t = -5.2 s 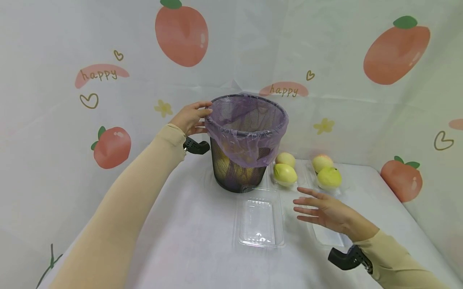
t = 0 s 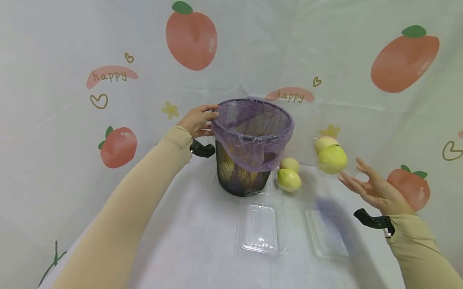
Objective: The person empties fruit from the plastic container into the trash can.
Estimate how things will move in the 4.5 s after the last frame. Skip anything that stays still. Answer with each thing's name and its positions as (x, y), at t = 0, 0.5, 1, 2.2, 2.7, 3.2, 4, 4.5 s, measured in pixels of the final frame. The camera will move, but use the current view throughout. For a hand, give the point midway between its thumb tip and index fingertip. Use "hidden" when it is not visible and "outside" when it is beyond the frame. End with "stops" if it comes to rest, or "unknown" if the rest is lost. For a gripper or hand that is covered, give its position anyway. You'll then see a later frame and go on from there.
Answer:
clear plastic container: (331, 159) (328, 145) (329, 129) (314, 101) (309, 96) (304, 92) (301, 88) (298, 86)
pink and yellow peach: (326, 146) (324, 132) (325, 114) (306, 88) (300, 83) (296, 81) (291, 78) (288, 77)
yellow-green pear: (332, 159) (328, 147) (328, 133) (310, 109) (305, 104) (301, 101) (298, 99) (296, 98)
right hand: (358, 162) (357, 151) (360, 134) (339, 98) (333, 88) (326, 82) (317, 78) (313, 77)

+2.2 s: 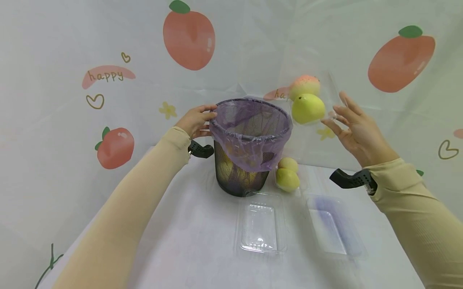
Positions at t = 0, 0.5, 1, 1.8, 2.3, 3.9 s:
clear plastic container: (313, 100) (308, 96) (303, 92) (299, 88) (297, 86) (318, 80)
pink and yellow peach: (305, 88) (299, 83) (295, 80) (290, 78) (287, 77) hidden
yellow-green pear: (308, 108) (304, 104) (300, 100) (296, 99) (294, 98) hidden
right hand: (337, 98) (331, 88) (325, 82) (316, 78) (311, 77) (349, 77)

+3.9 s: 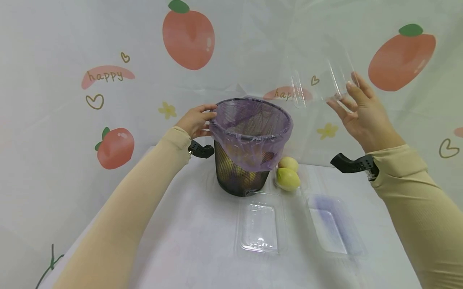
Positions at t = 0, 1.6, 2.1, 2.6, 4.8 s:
clear plastic container: (318, 79) (341, 177) (332, 180) stops
right hand: (350, 76) (367, 171) (356, 175) (354, 175) unknown

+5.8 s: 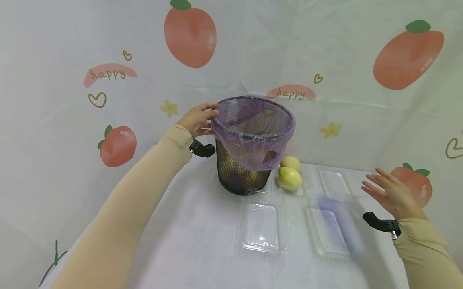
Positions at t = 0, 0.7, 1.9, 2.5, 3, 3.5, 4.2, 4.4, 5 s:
clear plastic container: (290, 181) (290, 181) (290, 181) (290, 181) (288, 179) (293, 178) (313, 161) (317, 156) (324, 131)
pale yellow peach: (290, 163) (290, 163) (290, 163) (290, 164) (286, 162) (293, 161) (314, 147) (318, 142) (323, 117)
yellow pear: (290, 178) (290, 178) (290, 178) (290, 179) (286, 177) (292, 177) (311, 162) (316, 158) (320, 135)

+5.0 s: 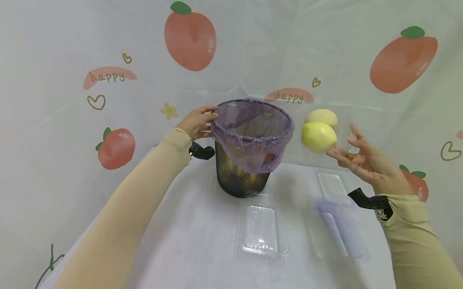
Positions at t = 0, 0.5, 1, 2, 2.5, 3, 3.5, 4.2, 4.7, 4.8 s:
clear plastic container: (323, 133) (323, 111) (316, 99) (307, 91) (303, 87) (300, 86) (312, 72) (326, 104) (335, 134) (332, 141)
pale yellow peach: (322, 120) (321, 96) (316, 86) (304, 81) (300, 79) (298, 79) (252, 133) hidden hidden hidden
yellow pear: (319, 137) (316, 117) (307, 108) (299, 106) (297, 105) (294, 105) hidden hidden hidden hidden
right hand: (350, 133) (351, 108) (336, 92) (318, 84) (310, 84) (306, 84) (321, 71) (351, 99) (357, 133) (353, 140)

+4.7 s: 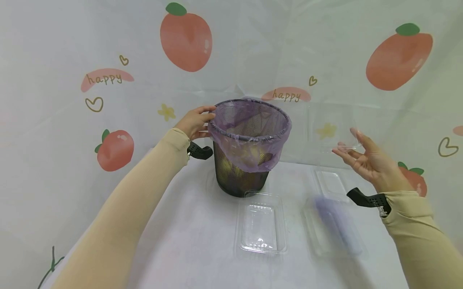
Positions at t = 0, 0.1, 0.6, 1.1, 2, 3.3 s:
clear plastic container: (332, 132) (329, 139) (301, 169) (288, 176) (286, 179) (286, 180)
right hand: (354, 131) (350, 138) (322, 161) (303, 166) (304, 172) (305, 180)

